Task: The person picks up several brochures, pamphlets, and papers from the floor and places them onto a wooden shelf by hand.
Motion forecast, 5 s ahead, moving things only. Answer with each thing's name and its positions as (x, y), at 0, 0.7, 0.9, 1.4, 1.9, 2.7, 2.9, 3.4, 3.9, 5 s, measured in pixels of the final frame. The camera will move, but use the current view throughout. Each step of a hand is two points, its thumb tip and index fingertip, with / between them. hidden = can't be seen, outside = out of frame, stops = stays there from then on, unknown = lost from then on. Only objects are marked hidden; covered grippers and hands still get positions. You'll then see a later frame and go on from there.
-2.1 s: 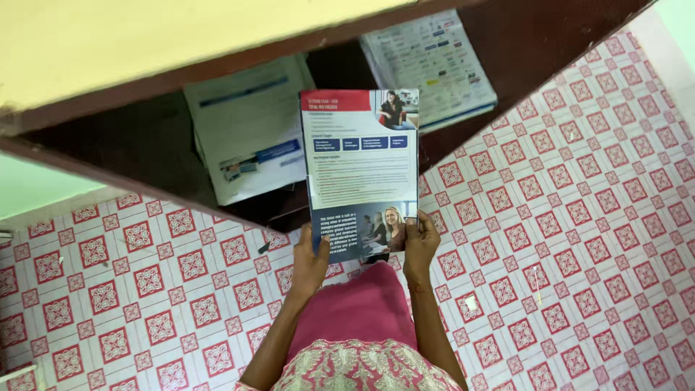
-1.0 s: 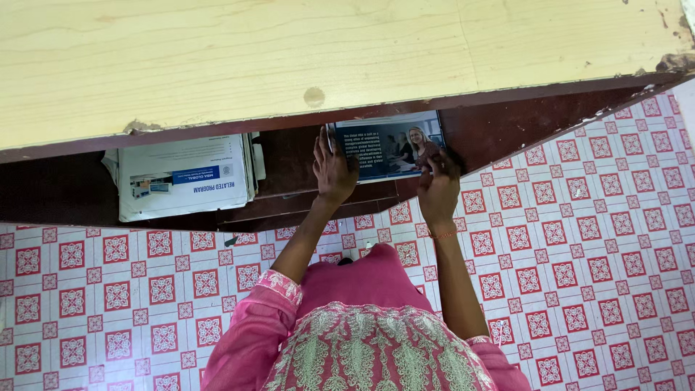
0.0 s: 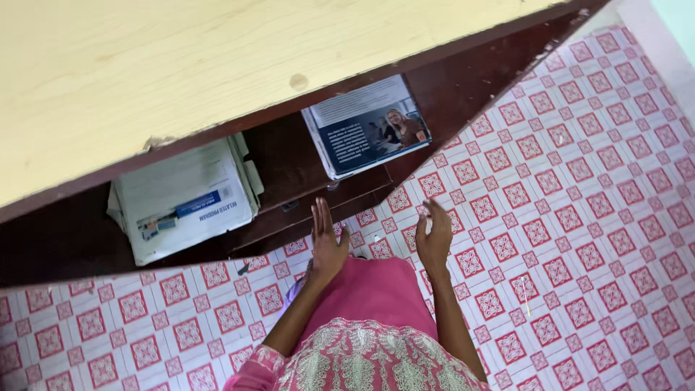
left hand: (348, 227)/(320, 202) (317, 315)/(326, 294) (309, 371)/(323, 354) outside outside outside outside outside outside outside
right hand: (423, 216)/(425, 202) outside outside outside outside outside outside outside outside outside

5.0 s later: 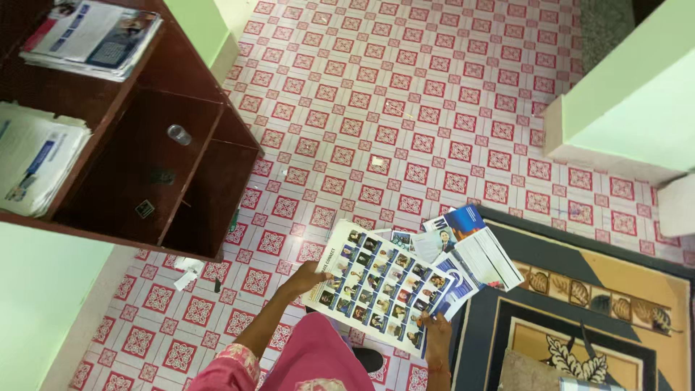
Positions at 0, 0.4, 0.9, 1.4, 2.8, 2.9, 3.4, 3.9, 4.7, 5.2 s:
brochure with portrait photo grid: (380, 288) (331, 242) (249, 230) (236, 145) (111, 33) (110, 32) (110, 41) (111, 44) (85, 39) (85, 39)
left hand: (330, 277)/(333, 272) (262, 248)/(267, 245) (182, 242)/(184, 231) (171, 174)/(179, 172) (109, 52)/(98, 47) (102, 53)/(89, 51) (108, 67)/(94, 64) (112, 58)/(91, 54) (274, 48)/(269, 44) (415, 81)/(415, 80)
right hand: (422, 311)/(421, 306) (386, 254)/(383, 250) (296, 193)/(291, 187) (291, 131)/(289, 126) (164, 23)/(166, 25) (159, 21)/(161, 24) (154, 28)/(157, 34) (159, 34)/(164, 44) (333, 54)/(329, 59) (498, 157)/(495, 158)

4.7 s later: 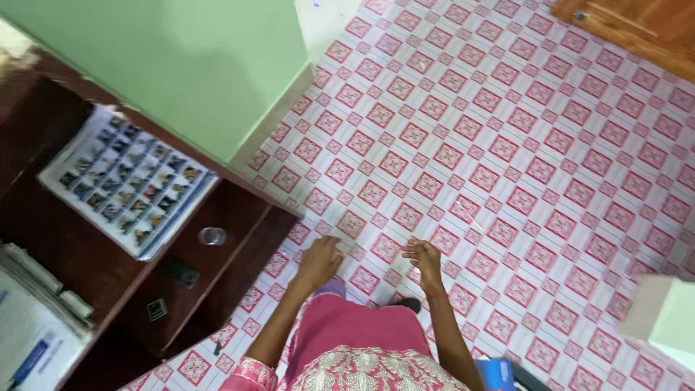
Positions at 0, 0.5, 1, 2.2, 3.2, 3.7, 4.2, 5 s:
white Programmes Offered sheet: hidden outside outside outside outside outside outside (114, 322)
left hand: (343, 258)/(339, 242) (510, 365)/(509, 347) outside outside/(478, 388) outside outside outside outside/(132, 385)
right hand: (415, 245)/(408, 244) outside outside outside outside outside outside (241, 239)/(240, 232)

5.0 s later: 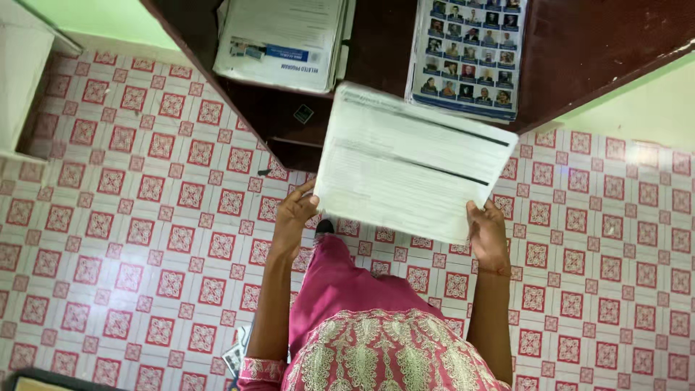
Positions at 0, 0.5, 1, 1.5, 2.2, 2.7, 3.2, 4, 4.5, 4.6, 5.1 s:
white Programmes Offered sheet: (413, 165) (464, 89) (468, 72) (478, 57) (471, 62) (454, 51) stops
left hand: (319, 198)/(319, 182) (391, 156)/(392, 152) (409, 124)/(409, 133) (421, 98)/(411, 73) (424, 100)/(412, 75) (398, 114)/(389, 102) (295, 224)/(292, 221) outside/(321, 385) (270, 374)/(272, 367) (245, 387)/(249, 382) (249, 374)/(249, 368)
right hand: (470, 207)/(467, 199) (446, 174)/(442, 176) (469, 151)/(469, 163) (496, 118)/(492, 123) (494, 118)/(485, 132) (439, 144)/(435, 157) (332, 189)/(334, 193) (169, 310)/(177, 308) outside outside outside

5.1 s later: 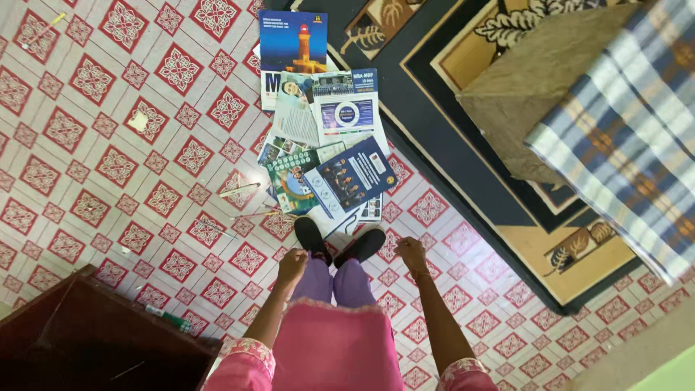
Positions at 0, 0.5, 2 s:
navy Lexicon institute brochure: (350, 181) (349, 182) outside
left hand: (308, 248)/(308, 249) (321, 193)/(318, 195) outside
right hand: (399, 235)/(394, 236) (377, 171)/(384, 160) outside

